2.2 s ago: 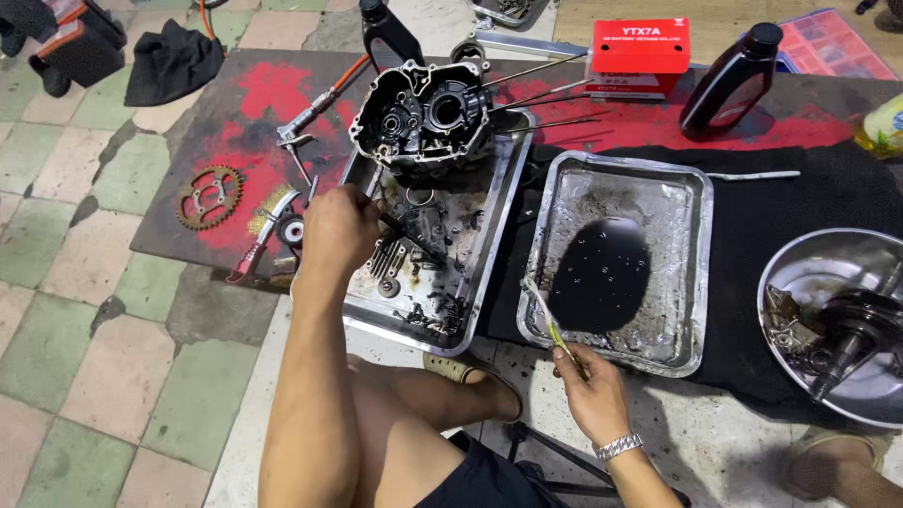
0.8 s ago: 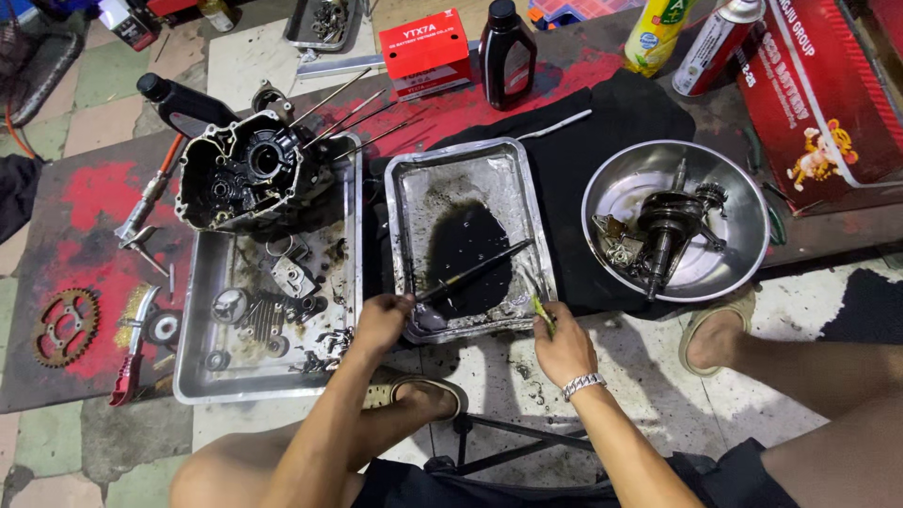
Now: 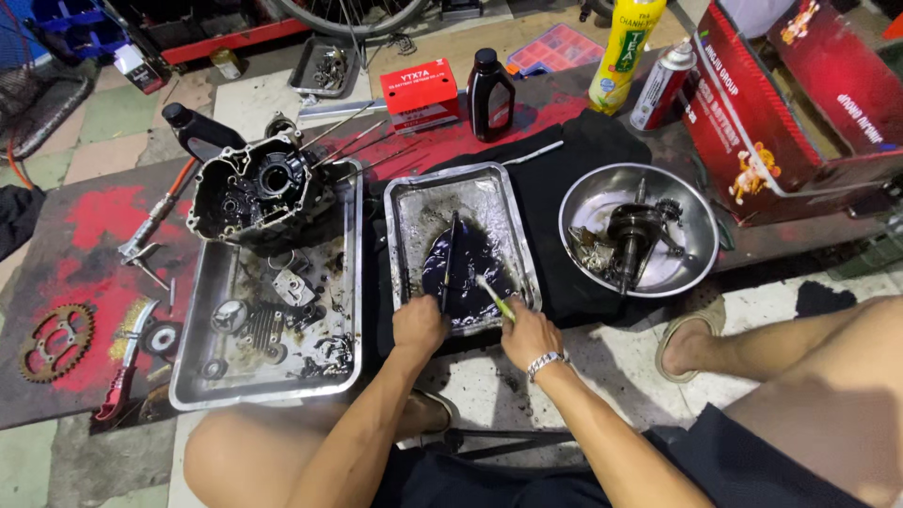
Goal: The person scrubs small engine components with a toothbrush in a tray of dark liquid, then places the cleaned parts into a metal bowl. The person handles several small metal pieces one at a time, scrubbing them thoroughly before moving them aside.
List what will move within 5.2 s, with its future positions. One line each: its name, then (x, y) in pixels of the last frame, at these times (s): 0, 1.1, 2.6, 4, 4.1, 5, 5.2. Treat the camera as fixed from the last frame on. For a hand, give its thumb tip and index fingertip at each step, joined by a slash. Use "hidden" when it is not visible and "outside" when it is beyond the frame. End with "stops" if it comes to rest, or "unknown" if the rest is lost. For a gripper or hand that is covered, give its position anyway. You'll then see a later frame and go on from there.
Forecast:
white and green toothbrush: (498, 301) (480, 286) (507, 290) (489, 275) (487, 278) (486, 278) (461, 291)
long dark metal gear shift shaft: (449, 262) (463, 266) (450, 266) (438, 274) (436, 277) (437, 274) (441, 267)
left hand: (446, 320)/(432, 319) (434, 319)/(427, 318) (420, 296)/(414, 295) (406, 291)/(397, 297) (402, 290)/(393, 299) (403, 282)/(395, 302) (399, 280)/(392, 304)
right hand: (508, 321)/(511, 299) (502, 299)/(493, 275) (522, 310)/(515, 287) (500, 296)/(496, 275) (504, 298)/(500, 276) (492, 299)/(492, 277) (479, 315)/(476, 291)

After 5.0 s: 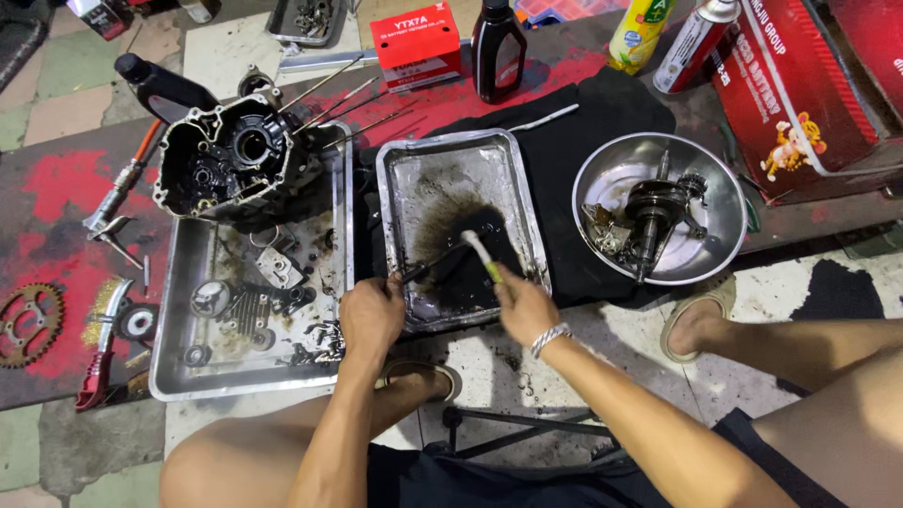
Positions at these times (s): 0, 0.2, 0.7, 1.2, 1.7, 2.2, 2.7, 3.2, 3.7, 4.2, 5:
white and green toothbrush: (488, 262) (461, 277) (503, 268) (490, 261) (455, 289) (477, 266) (470, 272) (464, 282) (521, 269) (480, 273) (498, 251)
right hand: (496, 286)/(494, 261) (482, 304)/(478, 277) (513, 293)/(513, 266) (499, 286)/(498, 260) (466, 312)/(459, 283) (492, 290)/(491, 265) (486, 302)/(486, 276) (480, 310)/(479, 282) (527, 294)/(525, 266) (489, 305)/(488, 276) (503, 270)/(502, 244)

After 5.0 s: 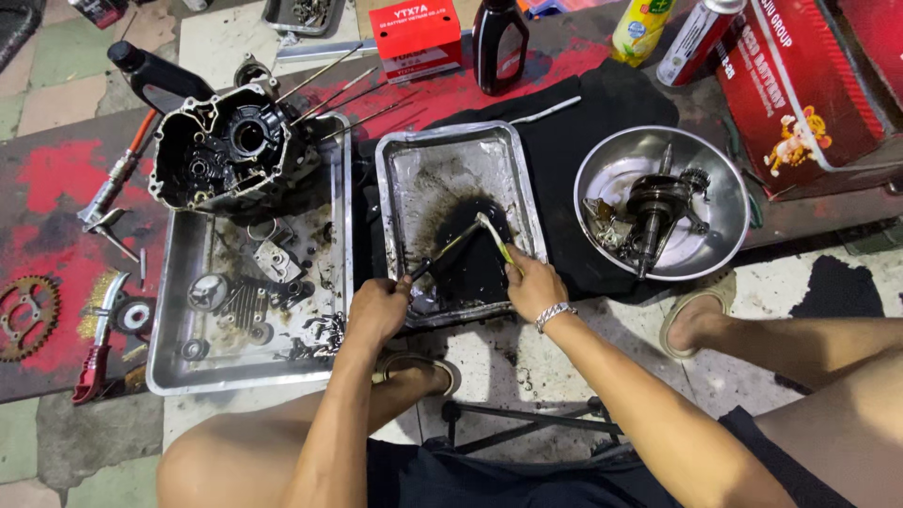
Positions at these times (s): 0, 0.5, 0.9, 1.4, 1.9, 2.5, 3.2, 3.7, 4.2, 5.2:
white and green toothbrush: (499, 244) (476, 272) (462, 288) (500, 258) (546, 264) (551, 271) (541, 267) (509, 246) (490, 248) (487, 234)
long dark metal gear shift shaft: (443, 253) (447, 249) (448, 254) (459, 270) (469, 257) (454, 274) (428, 232) (454, 253) (452, 257) (453, 263)
left hand: (408, 275)/(398, 293) (414, 285)/(398, 295) (413, 289)/(398, 299) (433, 318)/(415, 321) (456, 309)/(426, 303) (478, 223)/(467, 214) (408, 260)/(402, 255) (435, 317)/(433, 316) (440, 316)/(432, 313) (433, 324)/(423, 320)
right hand: (505, 263)/(503, 237) (496, 301)/(485, 274) (486, 317)/(478, 287) (510, 281)/(505, 258) (560, 280)/(549, 261) (568, 288)/(551, 276) (555, 283)/(545, 266) (522, 271)/(519, 242) (506, 270)/(502, 245) (496, 256)/(495, 234)

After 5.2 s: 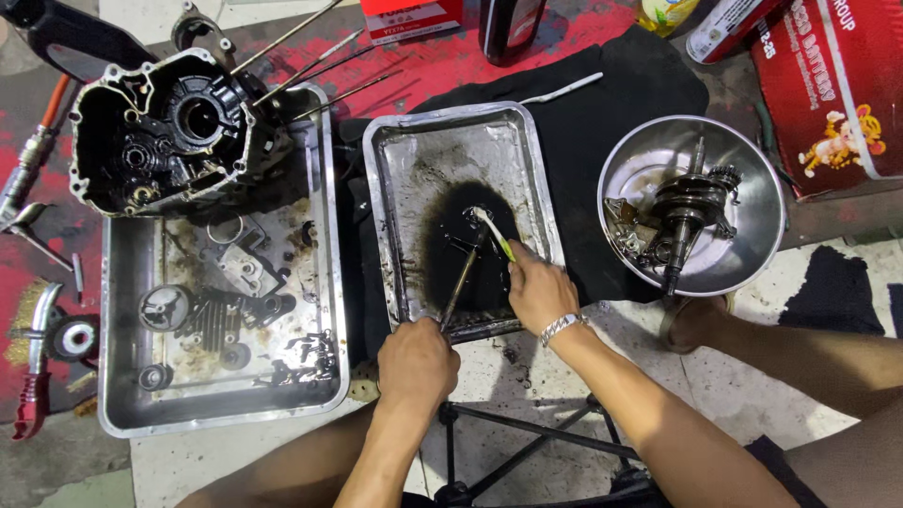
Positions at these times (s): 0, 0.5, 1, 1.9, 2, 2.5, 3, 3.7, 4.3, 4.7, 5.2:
white and green toothbrush: (502, 241) (503, 271) (514, 284) (494, 276) (493, 279) (497, 280) (517, 282) (474, 281) (470, 294) (480, 301) (464, 298)
long dark metal gear shift shaft: (463, 278) (464, 274) (467, 276) (444, 247) (449, 249) (459, 237) (455, 241) (438, 225) (429, 242) (426, 255) (429, 266)
left hand: (442, 351)/(431, 346) (439, 345)/(431, 345) (439, 351)/(429, 346) (438, 233)/(423, 236) (445, 229)/(430, 232) (462, 219)/(443, 229) (462, 229)/(441, 236) (455, 216)/(428, 229) (444, 219)/(426, 228) (443, 235)/(424, 250) (429, 248)/(413, 265)
right hand: (514, 270)/(510, 240) (519, 300)/(515, 267) (524, 303)/(519, 270) (516, 318)/(511, 276) (513, 314)/(509, 275) (517, 318)/(513, 277) (534, 325)/(537, 288) (491, 323)/(490, 287) (483, 331)/(485, 290) (492, 352)/(494, 310) (483, 343)/(483, 302)

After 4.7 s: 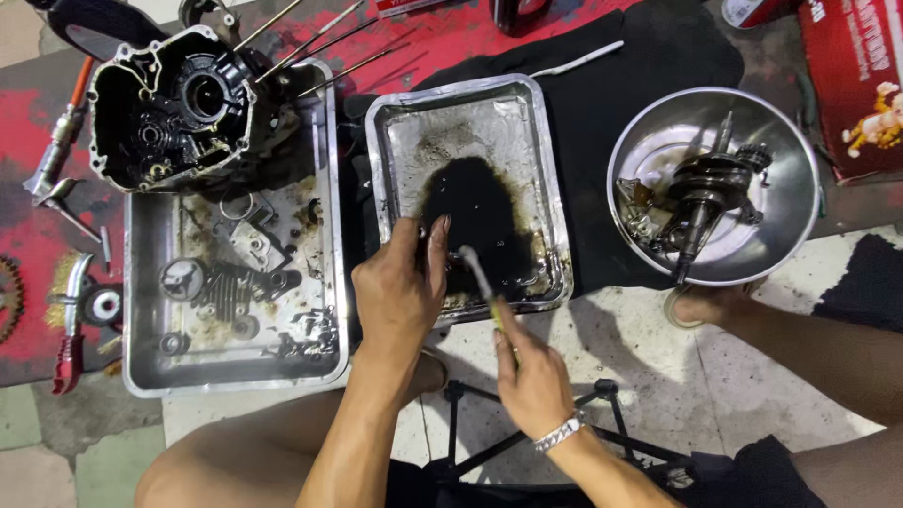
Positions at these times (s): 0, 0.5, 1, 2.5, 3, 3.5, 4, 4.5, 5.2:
white and green toothbrush: (488, 294) (472, 289) (488, 279) (503, 286) (518, 268) (526, 273) (531, 264) (554, 264) (541, 280)
long dark metal gear shift shaft: (423, 247) (426, 259) (425, 268) (473, 249) (485, 238) (477, 226) stops
left hand: (440, 227)/(421, 242) (426, 240)/(410, 257) (417, 252)/(404, 253) (473, 249)/(456, 245) (498, 249)/(482, 231) (489, 235)/(468, 211) (493, 237)/(474, 210) (483, 245)/(465, 216) (487, 246)/(473, 213)
right hand: (498, 345)/(502, 303) (489, 336)/(491, 295) (523, 311)/(501, 272) (525, 315)/(516, 288) (548, 301)/(532, 265) (570, 320)/(541, 274) (571, 302)/(539, 262) (573, 308)/(563, 263) (554, 315)/(551, 272)

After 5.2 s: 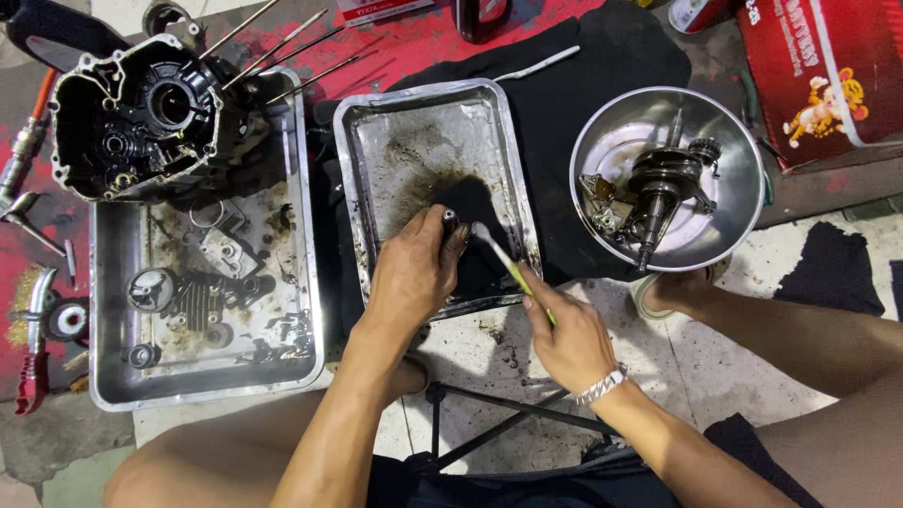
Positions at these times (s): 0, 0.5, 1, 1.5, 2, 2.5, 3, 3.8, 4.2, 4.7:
white and green toothbrush: (512, 268) (493, 263) (469, 283) (476, 287) (470, 281) (473, 283) (465, 285) (464, 279) (457, 287) (457, 283)
long dark metal gear shift shaft: (450, 223) (452, 228) (431, 227) (430, 236) (417, 239) (424, 242) (412, 233) (398, 235) (403, 239) (370, 246)
left hand: (457, 236)/(441, 206) (457, 239)/(444, 211) (444, 234)/(432, 220) (443, 242)/(430, 231) (447, 233)/(425, 224) (436, 248)/(430, 233) (427, 228)/(414, 225) (410, 236)/(399, 237) (419, 234)/(408, 237) (335, 241)/(329, 242)
right hand: (526, 301)/(521, 260) (508, 290)/(502, 252) (483, 311)/(480, 281) (492, 319)/(485, 283) (485, 316)/(482, 279) (486, 319)/(485, 279) (474, 326)/(476, 286) (473, 315)/(472, 278) stops

